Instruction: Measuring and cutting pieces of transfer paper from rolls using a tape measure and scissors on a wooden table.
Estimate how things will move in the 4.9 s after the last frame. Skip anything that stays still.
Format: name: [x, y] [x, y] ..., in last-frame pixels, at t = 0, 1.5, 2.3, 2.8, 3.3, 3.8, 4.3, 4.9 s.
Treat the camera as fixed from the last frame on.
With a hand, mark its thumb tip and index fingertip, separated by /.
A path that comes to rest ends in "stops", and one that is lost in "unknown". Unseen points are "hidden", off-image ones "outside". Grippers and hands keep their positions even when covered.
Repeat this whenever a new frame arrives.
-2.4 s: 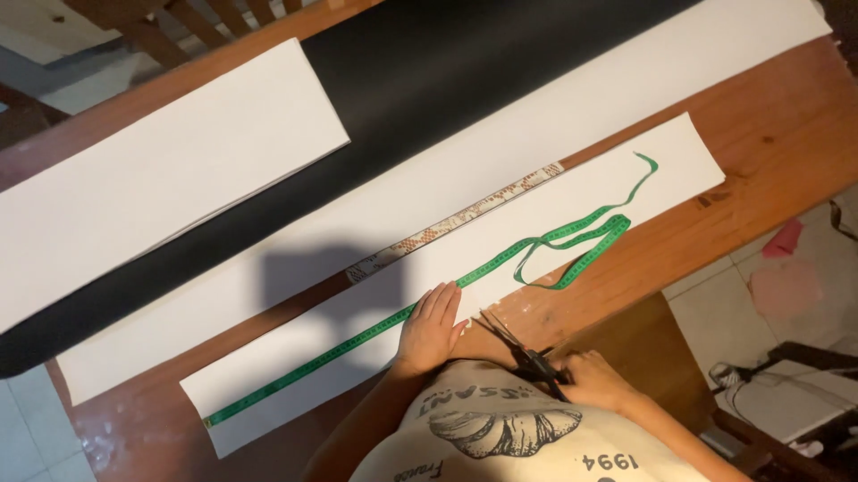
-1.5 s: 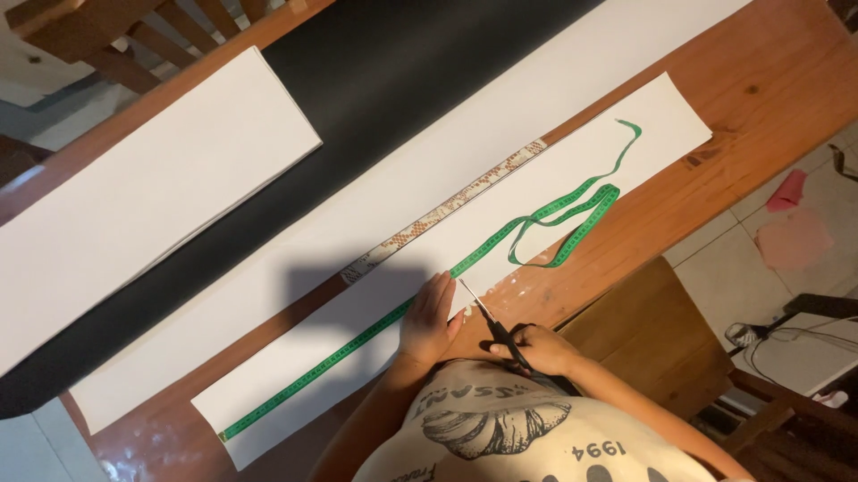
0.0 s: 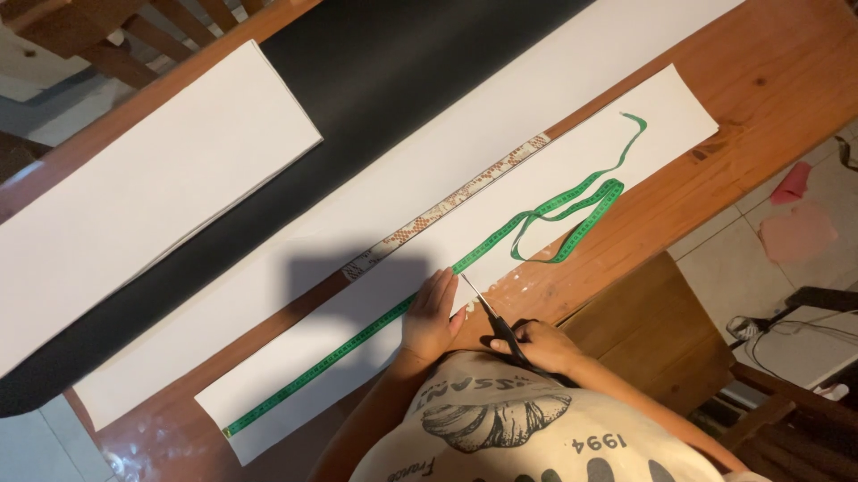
black-handled scissors: [497, 323] [495, 320] [490, 316] [487, 310] [480, 302] [476, 297] [473, 291] [470, 287]
green tape measure: [491, 242] [485, 215] stops
left hand: [465, 305]/[456, 277] [443, 266]/[435, 237] [436, 258]/[430, 228] [438, 259]/[429, 227] [440, 261]/[428, 228] [439, 260]/[424, 228] stops
right hand: [489, 345]/[518, 361] [484, 342]/[512, 359] [483, 335]/[501, 344] [485, 328]/[501, 344] [477, 324]/[491, 338] [470, 318]/[485, 331] [465, 315]/[482, 331] [462, 310]/[479, 326]

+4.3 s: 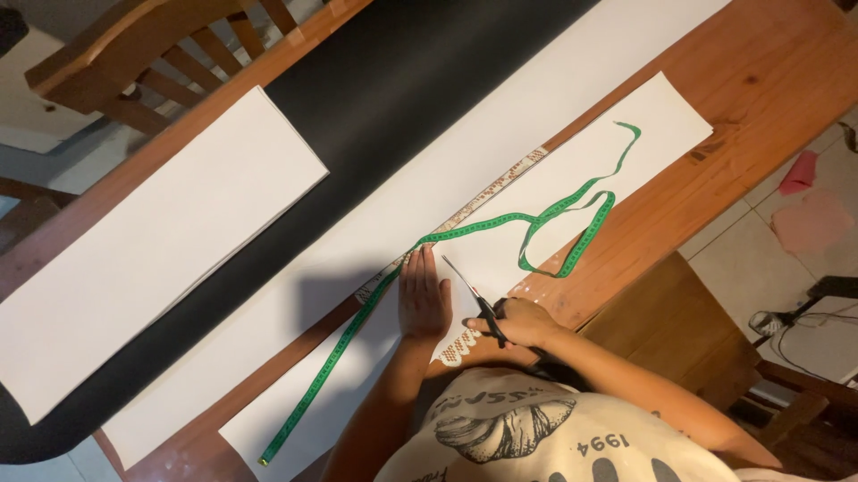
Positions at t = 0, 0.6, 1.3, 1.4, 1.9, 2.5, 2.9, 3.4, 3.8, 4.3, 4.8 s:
black-handled scissors: [484, 308] [481, 304] [493, 315] [493, 315] [492, 314] [484, 307] [480, 303] [478, 299] [512, 327] [519, 221] [544, 155]
green tape measure: [488, 224] [488, 224] [488, 224] [488, 224] [488, 224] [488, 224] [488, 224] [488, 224] [485, 228] [482, 224] [416, 140]
white paper strip: [463, 272] [463, 272] [456, 287] [457, 287] [456, 288] [451, 294] [448, 295] [447, 297] [364, 378] stops
left hand: [448, 279]/[428, 250] [446, 278]/[427, 249] [433, 259]/[434, 269] [441, 261]/[437, 267] [443, 264]/[436, 272] [448, 270]/[445, 272] [448, 270]/[446, 272] [448, 274]/[446, 277] [413, 272]/[407, 262] [372, 278]/[372, 288] [381, 262]/[369, 250]
right hand: [478, 332]/[496, 347] [475, 327]/[493, 343] [493, 341]/[509, 351] [488, 342]/[508, 350] [493, 336]/[506, 345] [487, 327]/[498, 333] [480, 325]/[495, 328] [477, 317]/[496, 325] [531, 348]/[537, 340] [552, 227]/[545, 207] [521, 165]/[538, 146]

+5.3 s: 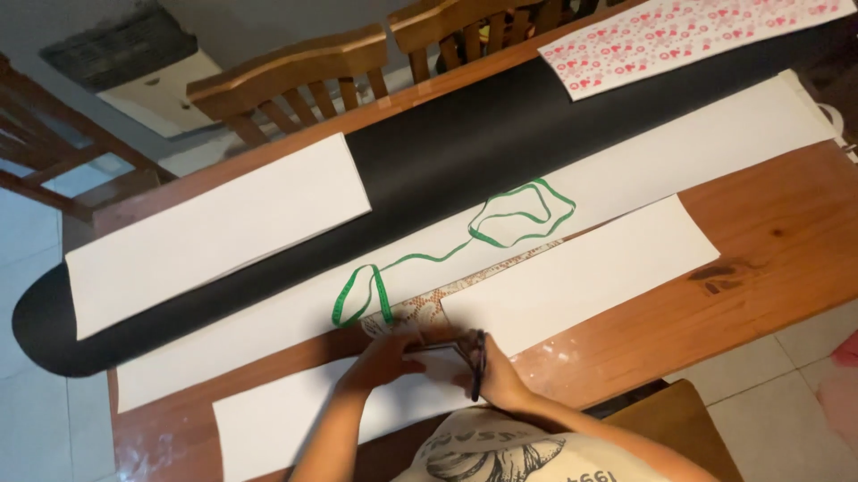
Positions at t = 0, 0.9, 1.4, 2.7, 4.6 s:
black-handled scissors: [476, 361] [683, 193] [655, 240] [567, 267] hidden
white paper strip: [342, 408] [561, 273] [542, 294] [631, 286] hidden
stack of white paper sheets: [219, 233] [219, 233] [219, 233] [449, 301] [485, 305]
pink patterned transfer sheet: [690, 37] [690, 37] [690, 37] [690, 37] [710, 13]
left hand: [424, 368]/[419, 349] [457, 295]/[438, 296] [444, 311]/[403, 299] [369, 309]/[339, 299] [562, 99]/[564, 87]
right hand: [453, 373]/[462, 342] [677, 219]/[711, 203] [671, 269]/[690, 248] [556, 289]/[577, 274] unknown

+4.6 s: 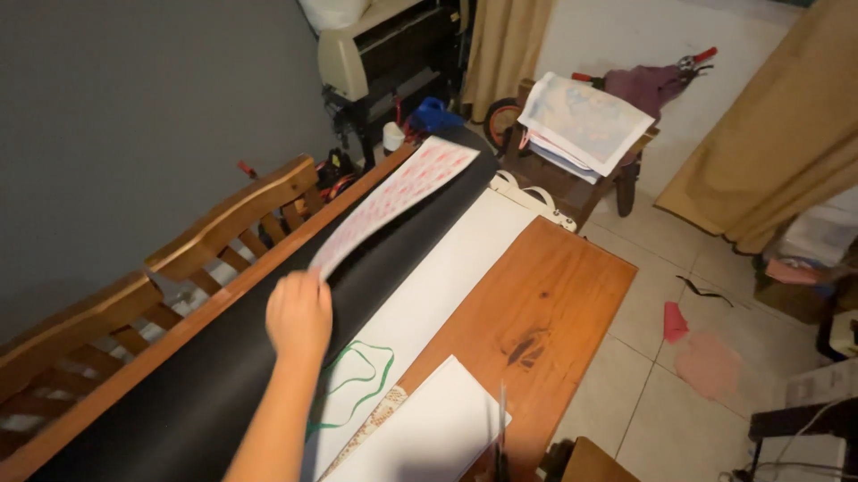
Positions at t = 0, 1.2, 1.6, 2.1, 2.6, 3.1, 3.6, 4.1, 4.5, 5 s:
pink patterned transfer sheet: [399, 194] outside outside outside outside outside outside outside outside outside
left hand: [322, 290]/[319, 281] outside outside outside outside outside outside outside outside outside

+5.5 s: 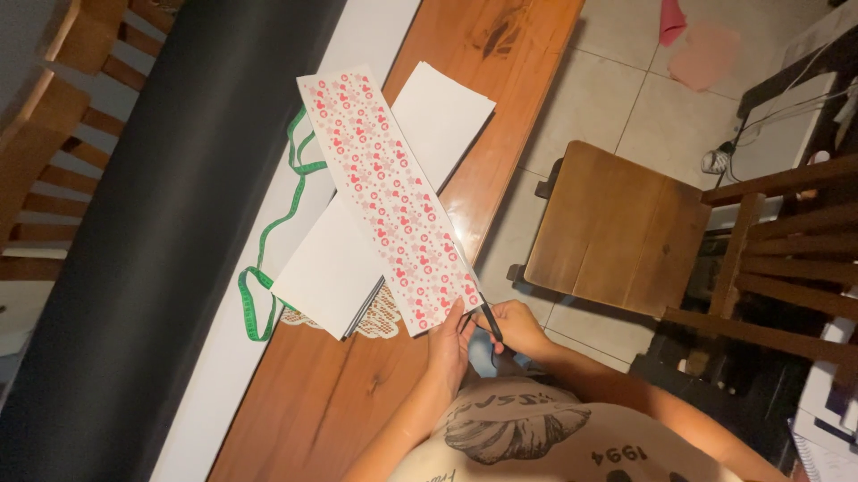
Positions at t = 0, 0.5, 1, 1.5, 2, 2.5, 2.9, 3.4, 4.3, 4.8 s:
black-handled scissors: [488, 313] [483, 309] [494, 313] [491, 314] [489, 312] [483, 305] [479, 297] [477, 291] [507, 278] [539, 285]
pink patterned transfer sheet: [387, 202] [390, 206] [399, 213] [399, 219] [399, 224] [399, 231] [400, 234] [402, 237] [427, 232] [402, 223]
left hand: [461, 295]/[455, 291] [458, 305]/[455, 301] [434, 309]/[428, 298] [437, 315]/[434, 307] [440, 321]/[437, 312] [438, 329]/[439, 316] [443, 334]/[444, 322] [446, 337]/[447, 323] [398, 219]/[383, 195] [394, 245]/[364, 188]
right hand: [473, 321]/[491, 337] [470, 320]/[485, 335] [480, 322]/[493, 334] [484, 328]/[494, 341] [486, 322]/[492, 335] [475, 314]/[483, 330] [470, 305]/[484, 318] [468, 299]/[478, 311] [495, 284]/[502, 294] [513, 290]/[536, 295]

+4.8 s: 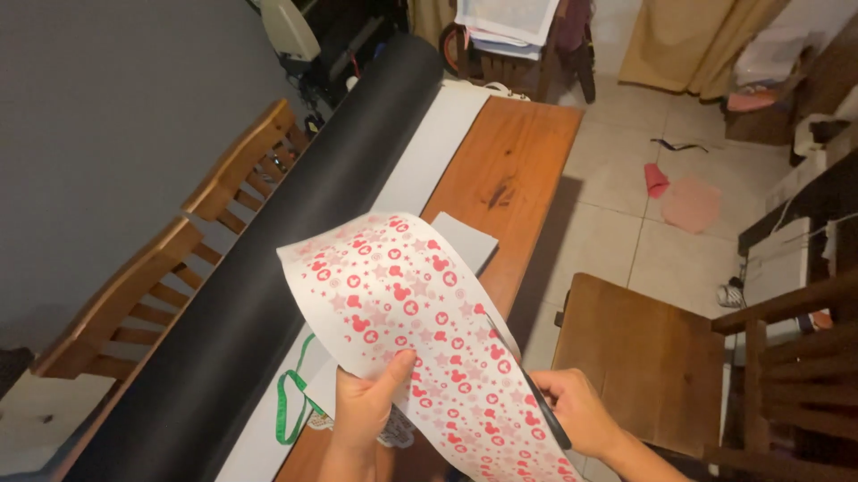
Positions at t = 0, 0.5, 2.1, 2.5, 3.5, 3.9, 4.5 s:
black-handled scissors: [539, 400] [543, 398] [534, 382] [540, 391] [536, 390] stops
pink patterned transfer sheet: [418, 337] [427, 339] [411, 341] [359, 298] [372, 316] [387, 322] [391, 325]
left hand: [411, 354]/[393, 312] [415, 368]/[395, 328] [354, 387]/[346, 310] [374, 363]/[365, 336] [385, 381]/[374, 354] [397, 385]/[376, 346] [413, 399]/[384, 363]
right hand: [517, 405]/[538, 411] [508, 411]/[538, 405] [520, 393]/[550, 396] [507, 404]/[538, 402] [513, 411]/[536, 414] [515, 409]/[545, 411] [518, 405]/[547, 409]

